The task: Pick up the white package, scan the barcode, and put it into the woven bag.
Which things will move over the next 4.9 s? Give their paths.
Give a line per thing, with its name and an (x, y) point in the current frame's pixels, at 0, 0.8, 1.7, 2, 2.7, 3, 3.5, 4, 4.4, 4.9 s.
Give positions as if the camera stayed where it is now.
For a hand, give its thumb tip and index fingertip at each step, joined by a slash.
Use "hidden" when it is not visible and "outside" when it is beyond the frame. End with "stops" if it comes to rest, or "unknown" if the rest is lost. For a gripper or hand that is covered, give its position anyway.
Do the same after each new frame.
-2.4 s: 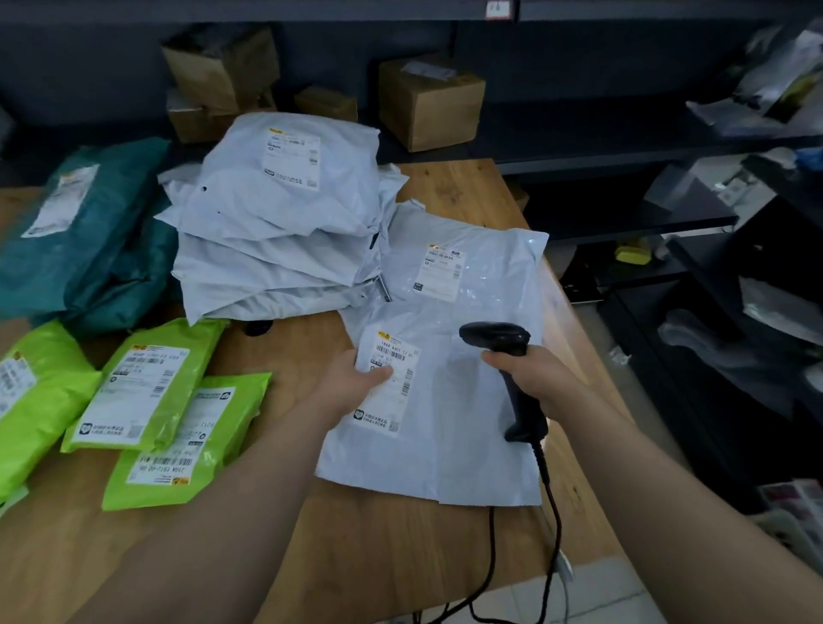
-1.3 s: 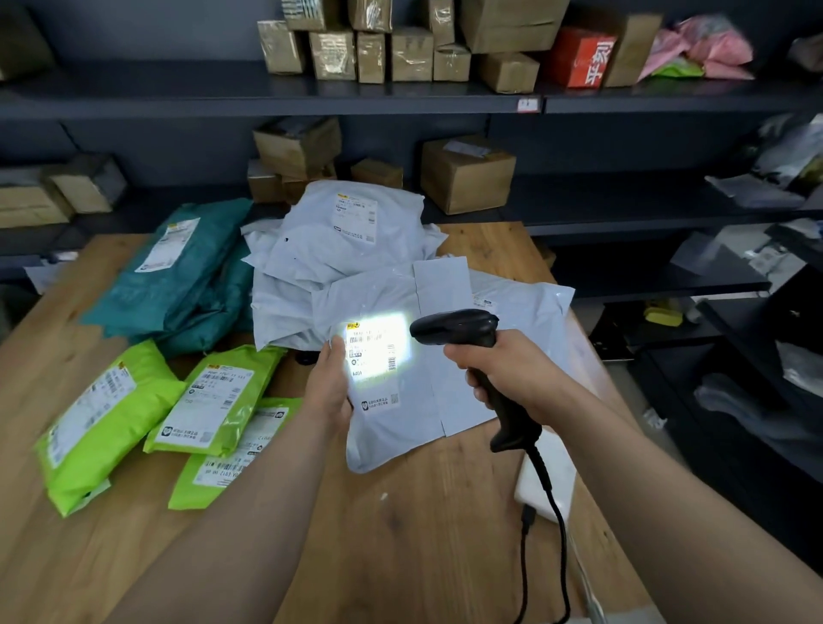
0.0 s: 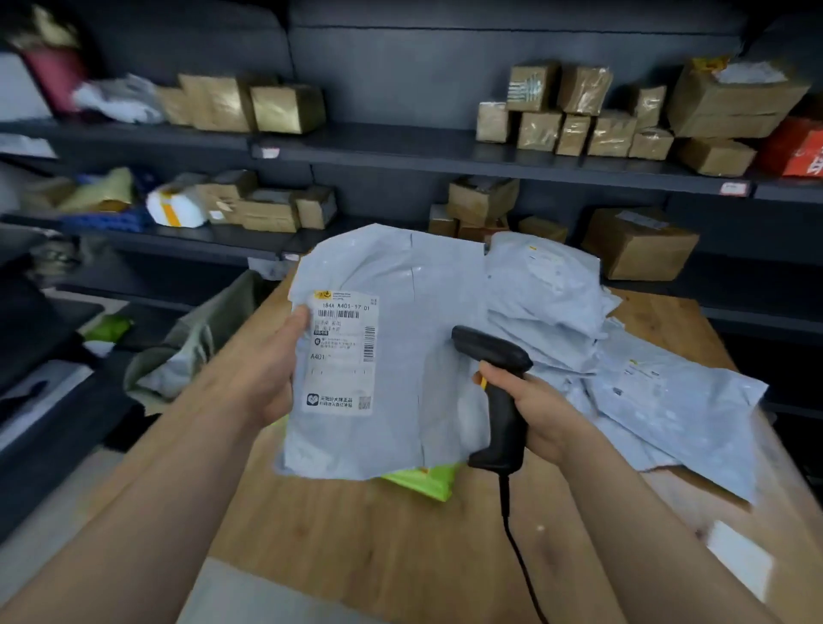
black handheld barcode scanner: (502, 383) (96, 346) (150, 319) (197, 332) (223, 358) (198, 338) (102, 322) (117, 439) (344, 508) (690, 462)
white plastic mailer package: (388, 354) outside (143, 338) (184, 347) (194, 348) (194, 348) (194, 348) (194, 348) hidden hidden
left hand: (305, 308)/(336, 310) outside (102, 320)/(116, 314) (147, 330)/(158, 331) (162, 343)/(157, 348) (153, 333)/(154, 338) (119, 299)/(141, 298) (150, 373)/(182, 366) (298, 407)/(327, 391) (534, 388)/(537, 381)
right hand: (479, 367)/(473, 382) (57, 337)/(77, 348) (139, 319)/(140, 320) (184, 331)/(193, 336) (213, 357)/(220, 364) (186, 339)/(195, 346) (98, 328)/(90, 327) (111, 436)/(115, 442) (321, 495)/(345, 505) (656, 452)/(668, 455)

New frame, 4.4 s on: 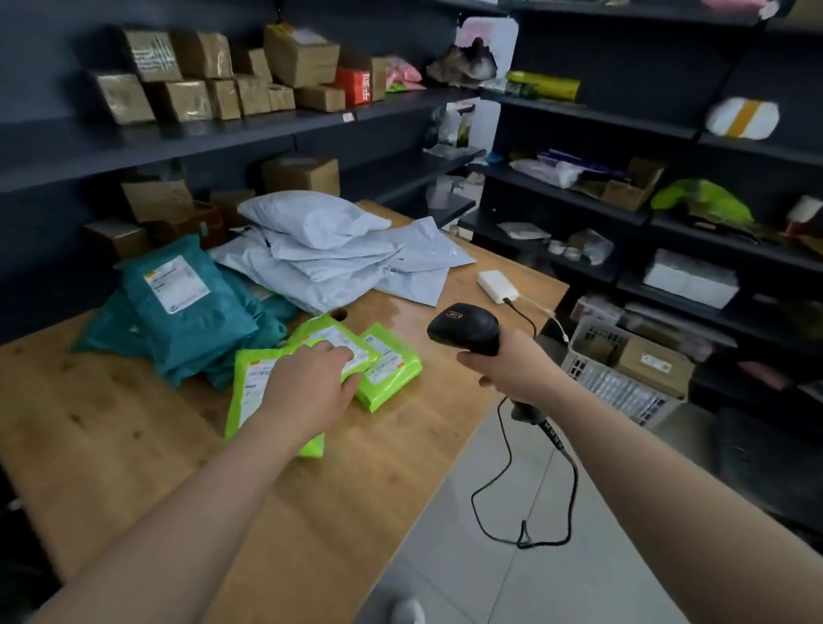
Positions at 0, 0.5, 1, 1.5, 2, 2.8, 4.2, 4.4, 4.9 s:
black handheld barcode scanner: (476, 340) (498, 228) (485, 231) (468, 246) (496, 242) (489, 237) (487, 228) (478, 232) (446, 268)
white plastic mailer package: (422, 247) (422, 247) (422, 247) (422, 247) (455, 260) (452, 274) (442, 293) (448, 282) (428, 279)
left hand: (361, 368)/(353, 350) (415, 260)/(407, 260) (430, 270)/(416, 265) (418, 267)/(409, 272) (455, 284)/(456, 294) (437, 272)/(433, 278) (420, 302)/(417, 304) (428, 286)/(426, 284) (395, 268)/(379, 268)
right hand: (459, 354)/(467, 348) (485, 236)/(491, 231) (472, 233)/(477, 232) (456, 246)/(459, 250) (487, 248)/(488, 247) (479, 239)/(480, 243) (477, 231)/(481, 237) (467, 232)/(466, 239) (430, 263)/(437, 280)

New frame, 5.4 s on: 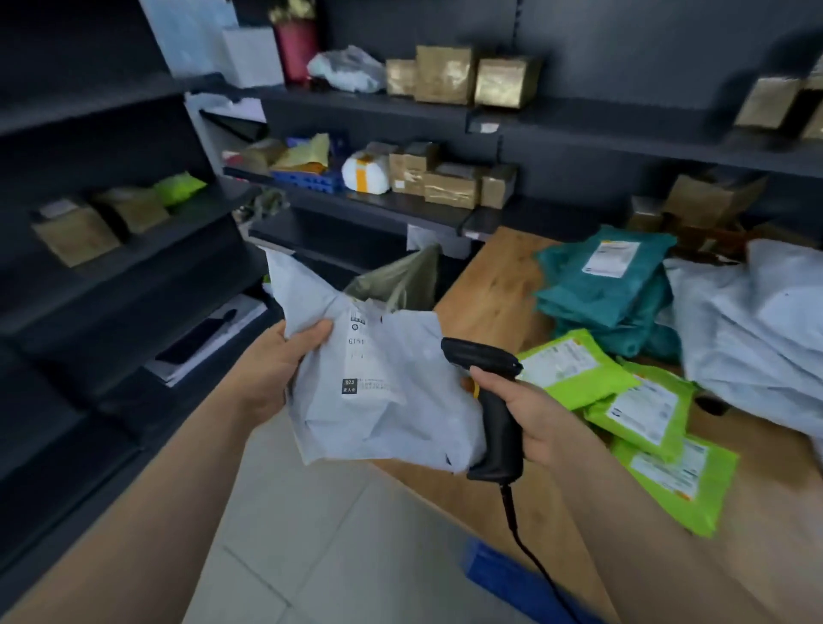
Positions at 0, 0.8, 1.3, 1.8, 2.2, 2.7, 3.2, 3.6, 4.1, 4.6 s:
black handheld barcode scanner: (494, 392) (344, 277) (355, 269) (391, 296) (397, 321) (383, 293) (372, 305) (436, 396) (751, 526) outside
white plastic mailer package: (377, 376) (282, 291) (322, 288) (366, 309) (373, 320) (373, 320) (373, 320) (373, 320) hidden hidden
left hand: (332, 324)/(340, 324) (263, 266)/(262, 271) (312, 264)/(316, 270) (353, 288)/(352, 296) (352, 301)/(354, 303) (347, 282)/(349, 286) (366, 277)/(381, 278) (410, 349)/(425, 348) (616, 411)/(640, 400) outside
right hand: (467, 373)/(457, 385) (328, 264)/(333, 273) (346, 268)/(348, 269) (380, 294)/(384, 299) (388, 318)/(394, 327) (373, 293)/(377, 298) (358, 307)/(357, 313) (417, 391)/(425, 399) (705, 503)/(723, 508) outside

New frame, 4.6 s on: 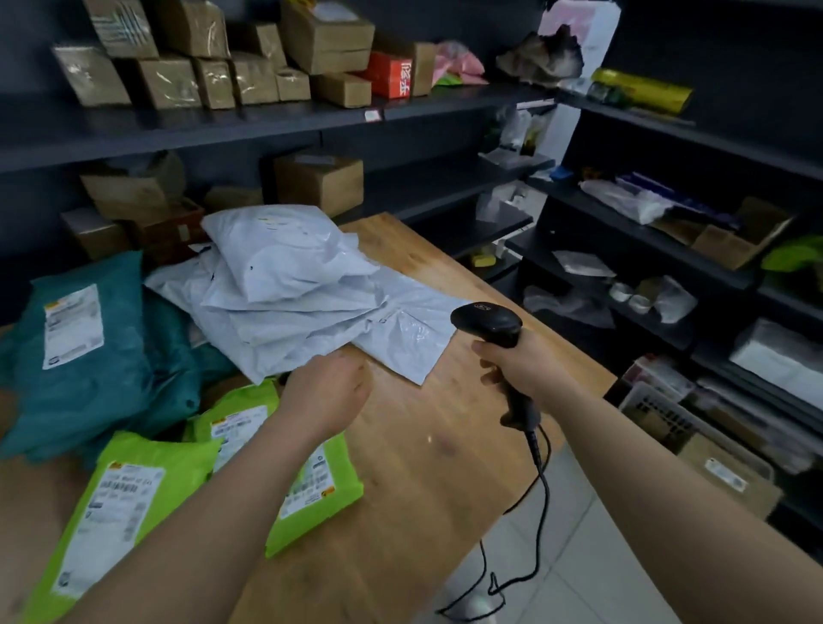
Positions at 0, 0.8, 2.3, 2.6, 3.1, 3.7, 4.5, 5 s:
black handheld barcode scanner: (499, 342) (454, 305) (536, 301) (543, 321) (521, 316) (502, 326) (495, 323) (373, 435)
white plastic mailer package: (411, 324) (411, 324) (464, 350) (473, 363) (463, 375) (464, 396) (452, 403) (287, 557)
left hand: (368, 379)/(361, 369) (398, 362)/(374, 346) (406, 343)/(373, 328) (438, 380)/(423, 376) (427, 361)/(413, 370) (417, 408)/(398, 390) (396, 387)/(387, 377) (149, 557)/(127, 524)
right hand: (472, 343)/(479, 341) (439, 295)/(447, 310) (517, 304)/(516, 305) (528, 328)/(527, 330) (512, 328)/(511, 329) (489, 336)/(497, 339) (473, 322)/(475, 333) (349, 443)/(343, 464)

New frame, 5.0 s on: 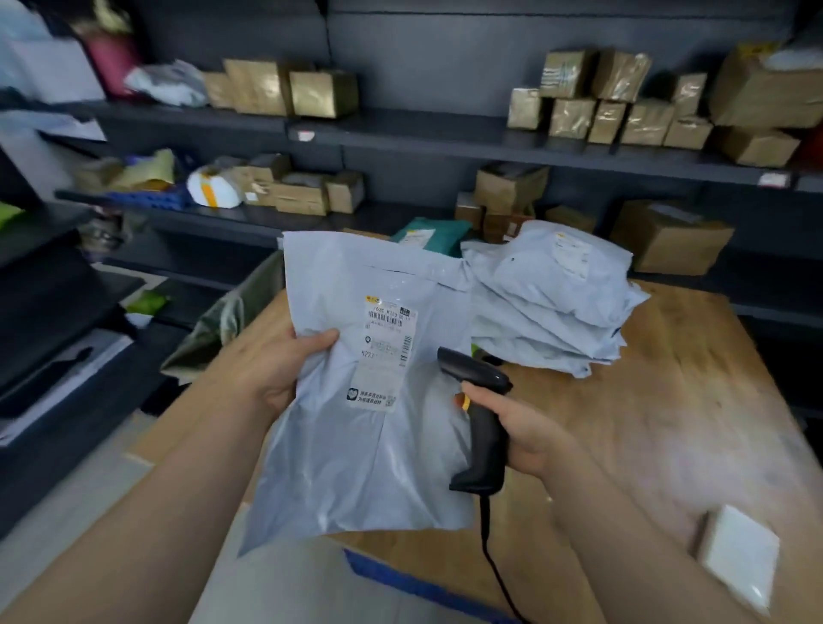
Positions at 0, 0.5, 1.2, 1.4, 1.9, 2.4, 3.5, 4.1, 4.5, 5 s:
black handheld barcode scanner: (482, 404) (184, 356) (135, 285) (151, 282) (204, 294) (254, 324) (249, 322) (171, 298) (144, 337) (258, 409)
white plastic mailer package: (373, 392) (60, 415) (57, 309) (89, 303) (168, 309) (227, 342) (235, 346) (235, 346) hidden hidden
left hand: (338, 337)/(345, 319) (16, 417)/(33, 387) (26, 306)/(31, 295) (66, 290)/(70, 283) (155, 294)/(159, 291) (208, 322)/(216, 324) (192, 317)/(195, 309) (159, 283)/(168, 285) (147, 291)/(166, 291) (251, 341)/(276, 332)
right hand: (460, 388)/(450, 403) (149, 348)/(166, 360) (109, 276)/(124, 287) (133, 273)/(144, 285) (197, 290)/(199, 295) (244, 317)/(255, 328) (237, 322)/(246, 327) (160, 304)/(162, 307) (127, 344)/(140, 349) (244, 408)/(257, 409)

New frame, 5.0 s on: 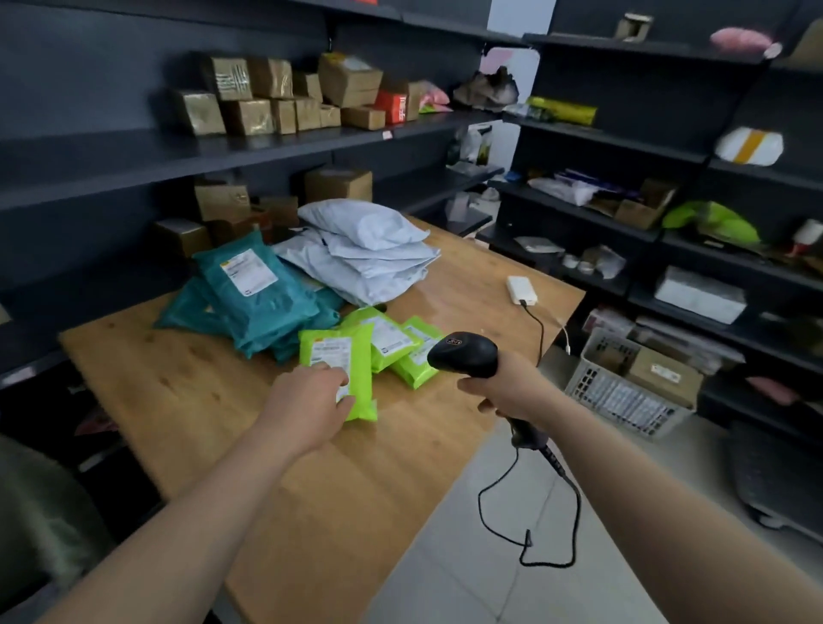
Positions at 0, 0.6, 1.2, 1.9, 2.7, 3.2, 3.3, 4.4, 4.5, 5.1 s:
black handheld barcode scanner: (476, 365) (468, 225) (422, 218) (448, 239) (493, 242) (509, 236) (512, 234) (514, 230) (509, 228) (400, 293)
white plastic mailer package: (363, 223) (363, 223) (368, 223) (404, 267) (418, 271) (417, 273) (415, 273) (418, 272) (416, 269) (333, 354)
left hand: (356, 390)/(349, 373) (377, 242)/(365, 237) (360, 233)/(358, 233) (404, 278)/(392, 284) (430, 274)/(412, 275) (426, 278)/(409, 279) (425, 279)/(408, 280) (426, 276)/(416, 276) (423, 272)/(417, 272) (314, 348)/(297, 353)
right hand: (460, 384)/(466, 374) (454, 229)/(458, 224) (409, 217)/(414, 219) (438, 245)/(439, 245) (485, 247)/(492, 250) (501, 242)/(510, 244) (504, 240)/(512, 242) (503, 235)/(513, 241) (497, 229)/(499, 238) (387, 295)/(374, 304)

